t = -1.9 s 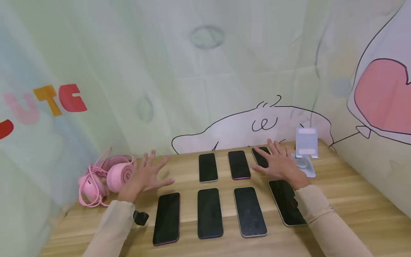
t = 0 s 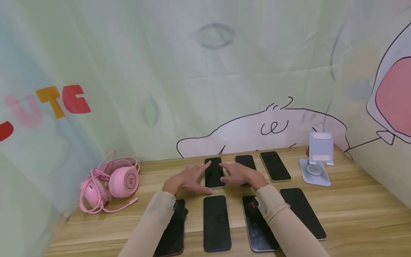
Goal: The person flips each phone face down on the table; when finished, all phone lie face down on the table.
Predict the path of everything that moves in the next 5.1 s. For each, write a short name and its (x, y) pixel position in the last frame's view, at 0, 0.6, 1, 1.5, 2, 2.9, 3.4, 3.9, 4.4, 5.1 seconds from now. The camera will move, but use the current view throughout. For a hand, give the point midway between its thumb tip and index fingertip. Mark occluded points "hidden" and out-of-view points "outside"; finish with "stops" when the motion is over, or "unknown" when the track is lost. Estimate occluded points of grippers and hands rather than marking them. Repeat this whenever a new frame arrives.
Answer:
pale blue phone: (215, 173) (215, 173) (213, 173) (213, 170) (210, 168) (203, 169) (203, 169) (208, 171) (210, 172) (212, 172)
left hand: (204, 175) (205, 176) (206, 176) (206, 173) (207, 165) (199, 164) (197, 166) (197, 173) (199, 169) (207, 175)
right hand: (212, 171) (210, 172) (210, 169) (212, 163) (208, 162) (204, 172) (205, 173) (206, 175) (209, 174) (222, 169)

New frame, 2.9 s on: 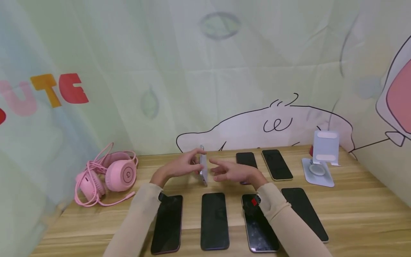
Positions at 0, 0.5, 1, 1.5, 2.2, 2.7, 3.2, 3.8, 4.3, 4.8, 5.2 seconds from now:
pale blue phone: (203, 166) (202, 165) (208, 168) (210, 169) stops
left hand: (198, 160) (196, 163) (196, 169) (199, 166) (206, 172) (235, 168) (236, 169) (239, 168) (241, 163) (243, 156) (240, 156)
right hand: (204, 168) (204, 170) (205, 171) (209, 170) (222, 166) (243, 161) (246, 162) (247, 161) (249, 155) (247, 152) (243, 152)

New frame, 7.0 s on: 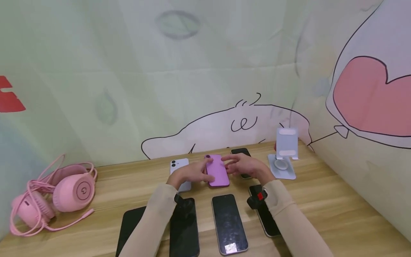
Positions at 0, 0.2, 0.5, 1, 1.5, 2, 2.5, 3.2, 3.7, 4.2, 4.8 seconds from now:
left hand: (207, 167) (207, 169) (208, 170) (211, 171) (224, 169) (234, 165) (236, 166) (234, 166) (234, 157) (234, 156) (228, 156)
right hand: (217, 163) (217, 163) (218, 163) (220, 163) (234, 155) (242, 155) (243, 156) (246, 155) (239, 148) (234, 151) (237, 158)

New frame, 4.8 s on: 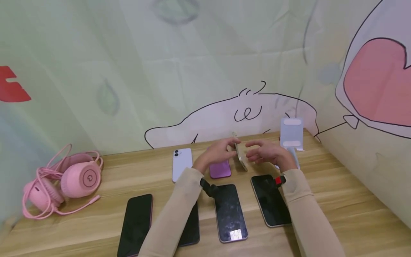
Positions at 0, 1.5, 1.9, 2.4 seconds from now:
cream phone: (240, 151) (251, 153) (251, 156) (252, 158)
left hand: (231, 147) (237, 162) (237, 166) (238, 160)

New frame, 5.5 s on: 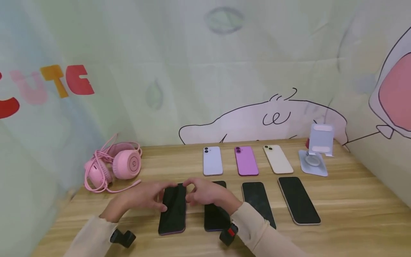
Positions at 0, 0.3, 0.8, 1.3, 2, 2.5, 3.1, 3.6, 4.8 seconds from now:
pink-purple phone: (173, 208) (173, 209) (173, 209) (172, 207) (173, 203) (169, 200) (164, 201) (172, 206) (173, 209)
left hand: (166, 196) (167, 195) (168, 193) (168, 192) (173, 182) (171, 181) (160, 182) (165, 189) (181, 193)
right hand: (177, 191) (178, 186) (179, 187) (177, 184) (174, 180) (174, 181) (169, 195) (174, 196) (194, 193)

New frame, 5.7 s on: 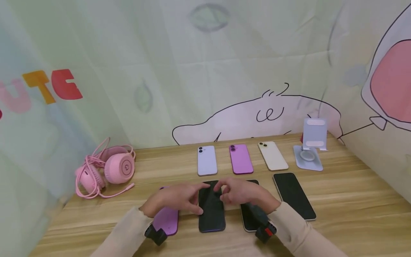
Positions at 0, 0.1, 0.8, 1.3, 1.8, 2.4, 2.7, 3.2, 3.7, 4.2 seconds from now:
deep blue phone: (211, 206) (211, 206) (211, 204) (208, 203) (200, 206) (202, 209) (206, 209) stops
left hand: (199, 197) (200, 198) (204, 188) (202, 180) (194, 187) (192, 194) (193, 198) (195, 196) (211, 200) (232, 198)
right hand: (210, 196) (209, 196) (209, 182) (205, 183) (202, 192) (202, 195) (205, 193) (209, 191) (230, 188) (247, 184)

